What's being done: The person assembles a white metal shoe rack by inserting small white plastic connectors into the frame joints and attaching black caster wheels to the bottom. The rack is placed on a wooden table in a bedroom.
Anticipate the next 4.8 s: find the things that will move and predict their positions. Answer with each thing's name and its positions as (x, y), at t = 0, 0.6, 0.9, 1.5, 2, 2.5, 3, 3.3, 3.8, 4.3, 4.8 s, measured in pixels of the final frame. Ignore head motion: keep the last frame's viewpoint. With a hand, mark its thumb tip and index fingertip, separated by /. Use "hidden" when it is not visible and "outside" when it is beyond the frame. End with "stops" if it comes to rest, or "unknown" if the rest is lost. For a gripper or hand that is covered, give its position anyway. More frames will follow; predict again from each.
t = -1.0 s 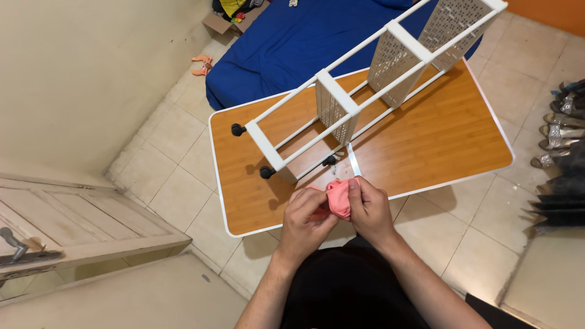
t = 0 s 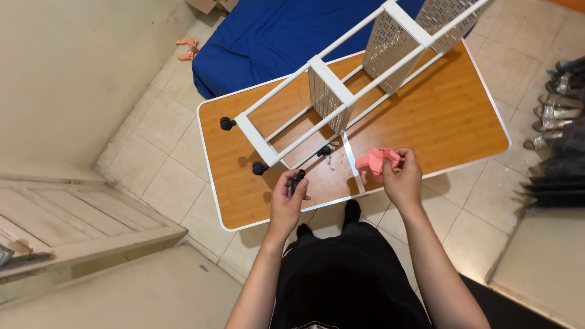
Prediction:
white shoe rack: (356, 78) (356, 78) (356, 78) (354, 82) (353, 90) (352, 91) (351, 88) (348, 85) (350, 87) (348, 93) (350, 88)
pink cloth: (378, 162) (371, 144) stops
black caster wheel: (297, 180) (311, 191) (283, 202) (269, 183) (274, 181) (279, 182) (273, 182) (276, 182) (275, 183) (271, 186) hidden
left hand: (305, 181)/(304, 173) (318, 192)/(311, 186) (289, 202)/(285, 202) (274, 187)/(271, 181) (277, 185)/(275, 181) (280, 185)/(279, 180) (277, 181)/(278, 178) (278, 181)/(282, 183) (279, 184)/(280, 179) (275, 187)/(276, 176) (218, 144)/(223, 140)
right hand: (386, 159)/(393, 154) (355, 165)/(362, 147) (318, 181)/(320, 167) (284, 183)/(287, 174) (284, 177)/(289, 168) (281, 179)/(283, 172) (280, 180)/(284, 174) (279, 179)/(283, 175) (279, 180)/(283, 176) (282, 188)/(285, 175) (282, 184)/(283, 170)

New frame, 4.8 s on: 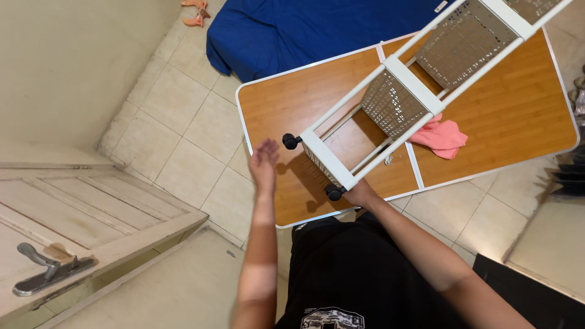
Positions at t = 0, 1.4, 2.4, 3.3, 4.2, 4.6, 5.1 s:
white shoe rack: (422, 80) (377, 74) (394, 116) (399, 99) (408, 93) (408, 91) (407, 97)
black caster wheel: (379, 150) (379, 150) (379, 150) (379, 150) (390, 153) (395, 155) (445, 178)
left hand: (263, 146)/(268, 140) (327, 173)/(326, 154) (386, 227)/(382, 209) (394, 223)/(396, 204) (444, 202)/(445, 190) (444, 206)/(443, 193) (461, 222)/(453, 194)
right hand: (334, 188)/(334, 173) (357, 201)/(355, 196) (428, 230)/(423, 217) (442, 211)/(439, 200) (395, 162)/(387, 153) (399, 160)/(396, 151) (463, 180)/(456, 171)

